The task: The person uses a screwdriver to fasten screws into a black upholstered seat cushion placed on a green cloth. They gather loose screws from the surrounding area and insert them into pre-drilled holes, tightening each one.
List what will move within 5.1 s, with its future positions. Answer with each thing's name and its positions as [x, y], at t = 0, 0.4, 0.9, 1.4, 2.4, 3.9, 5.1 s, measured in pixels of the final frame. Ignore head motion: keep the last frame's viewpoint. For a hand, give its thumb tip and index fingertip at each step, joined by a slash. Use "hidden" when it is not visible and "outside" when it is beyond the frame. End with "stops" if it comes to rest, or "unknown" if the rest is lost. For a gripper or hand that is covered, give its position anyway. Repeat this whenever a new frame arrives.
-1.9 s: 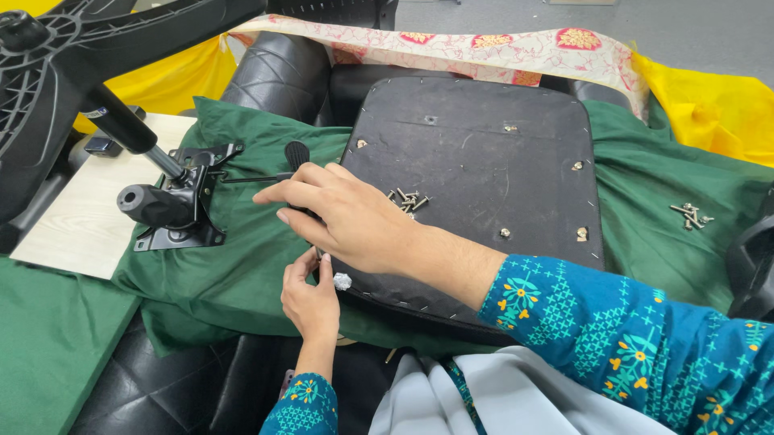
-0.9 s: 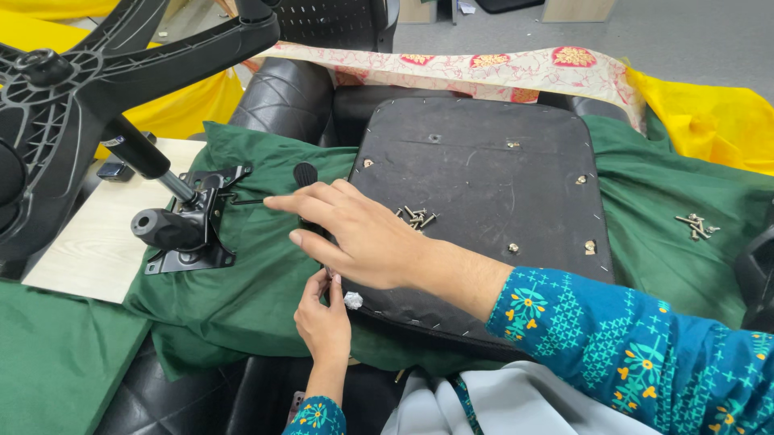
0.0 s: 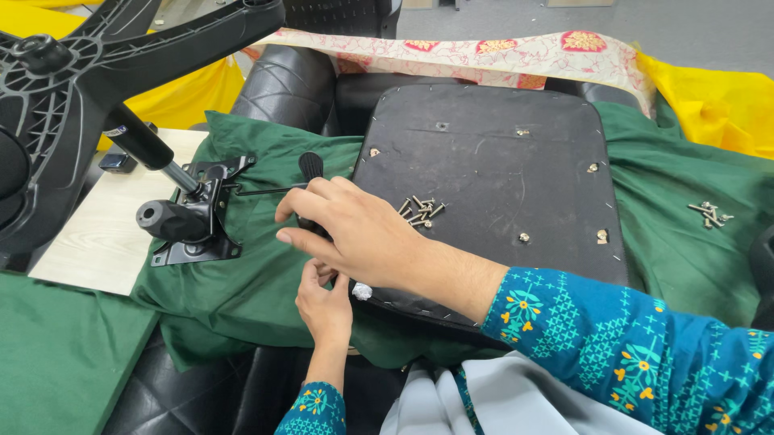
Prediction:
black-handled screwdriver: [313, 230] [351, 217] [430, 248] [431, 249] [437, 240] [457, 239] [463, 248]
left hand: [347, 268]/[331, 261] [343, 272]/[335, 259] [349, 264]/[325, 259] [346, 273]/[339, 260] [351, 263]/[337, 250] [343, 265]/[332, 268] [357, 269]/[346, 250]
right hand: [289, 240]/[286, 219] [351, 200]/[352, 171] [453, 262]/[444, 239] [455, 260]/[440, 245] [460, 253]/[444, 237] [465, 264]/[451, 241] [474, 272]/[457, 250]

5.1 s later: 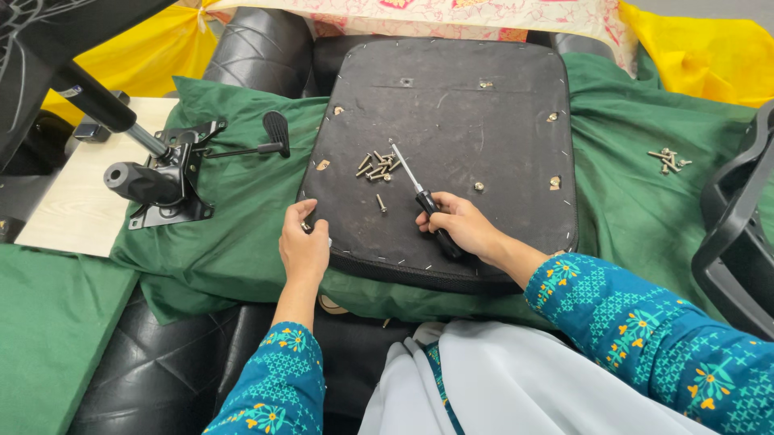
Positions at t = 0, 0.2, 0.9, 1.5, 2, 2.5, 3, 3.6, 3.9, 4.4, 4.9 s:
left hand: [321, 222]/[311, 204] [332, 217]/[301, 196] [320, 220]/[315, 199] [303, 223]/[304, 210] [308, 222]/[294, 222] [304, 226]/[297, 228] [308, 222]/[301, 228] [307, 219]/[294, 222] [305, 229]/[309, 224] [305, 227]/[298, 228] [307, 227]/[303, 206]

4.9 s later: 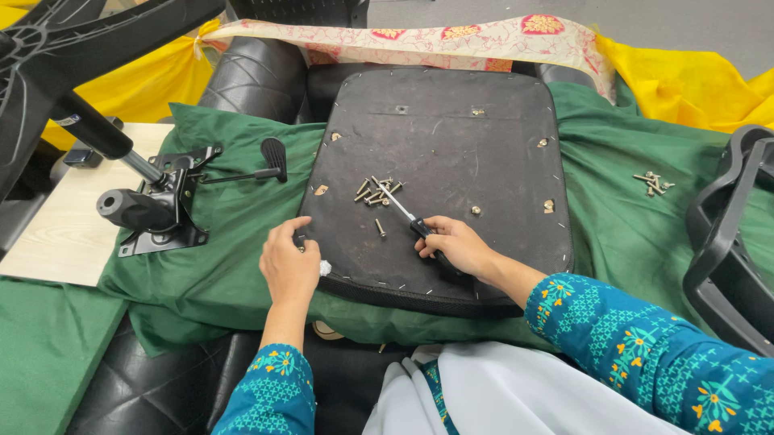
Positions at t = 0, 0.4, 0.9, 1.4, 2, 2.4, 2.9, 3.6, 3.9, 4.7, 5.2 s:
left hand: [310, 244]/[306, 223] [315, 246]/[294, 246] [306, 254]/[310, 242] [308, 241]/[299, 246] [308, 246]/[294, 250] [306, 254]/[304, 238] [307, 242]/[300, 246] [308, 243]/[300, 252] [303, 259]/[310, 243] [290, 260]/[307, 250] [307, 246]/[299, 246]

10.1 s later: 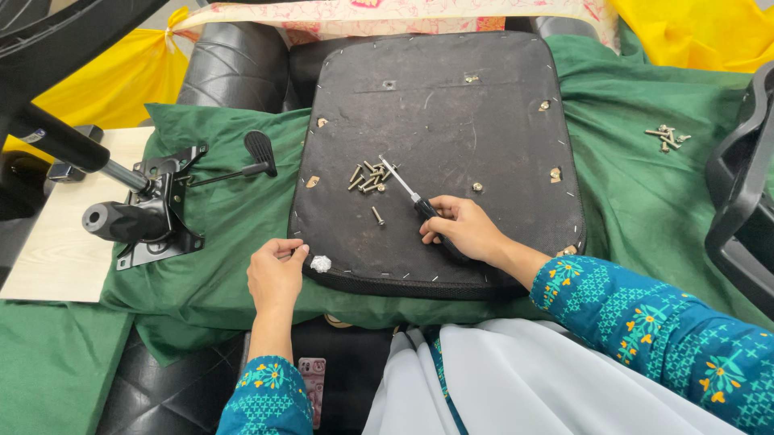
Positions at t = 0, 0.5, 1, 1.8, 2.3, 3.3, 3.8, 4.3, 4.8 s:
black-handled screwdriver: [423, 208] [421, 210] [417, 214] [421, 214] [424, 222] [426, 228] stops
left hand: [303, 247]/[298, 245] [298, 240]/[286, 244] [303, 253]/[288, 262] [307, 245]/[292, 258] [306, 247]/[297, 249] [302, 249]/[289, 239] [301, 249]/[276, 249] [302, 253]/[272, 246] [297, 261]/[296, 242]
right hand: [431, 222]/[421, 211] [428, 222]/[415, 217] [427, 225]/[415, 219] [430, 227]/[419, 220] [432, 240]/[421, 230] [434, 240]/[423, 233] stops

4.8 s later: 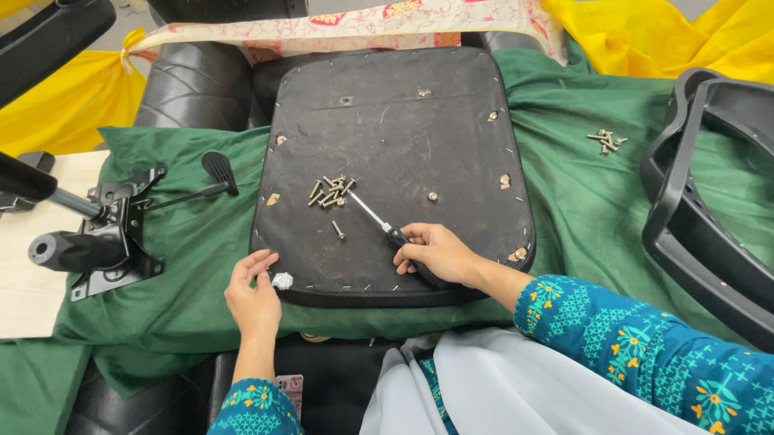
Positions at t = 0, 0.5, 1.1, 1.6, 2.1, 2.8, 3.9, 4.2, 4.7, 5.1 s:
black-handled screwdriver: [395, 237] [396, 231] [397, 229] [399, 228] [398, 226] [402, 224] [437, 202] [433, 204] [423, 204] [308, 173]
silver screw: [339, 230] [339, 230] [339, 230] [339, 230] [339, 230] [339, 230] [260, 193] [265, 186] [258, 184] [254, 186]
left hand: [263, 274]/[262, 254] [269, 253]/[240, 251] [270, 250]/[226, 249] [274, 257]/[226, 250] [257, 261]/[234, 258] [335, 234]/[332, 211] [263, 196]/[253, 178] [267, 190]/[261, 172] [267, 188]/[253, 178] [268, 190]/[257, 187]
right hand: [403, 250]/[391, 244] [404, 244]/[394, 236] [405, 243]/[395, 235] [407, 242]/[395, 233] [407, 240]/[396, 233] [408, 236]/[399, 231] [432, 213]/[424, 213] [429, 214]/[422, 215] [418, 213]/[412, 215] [333, 195]/[313, 161]

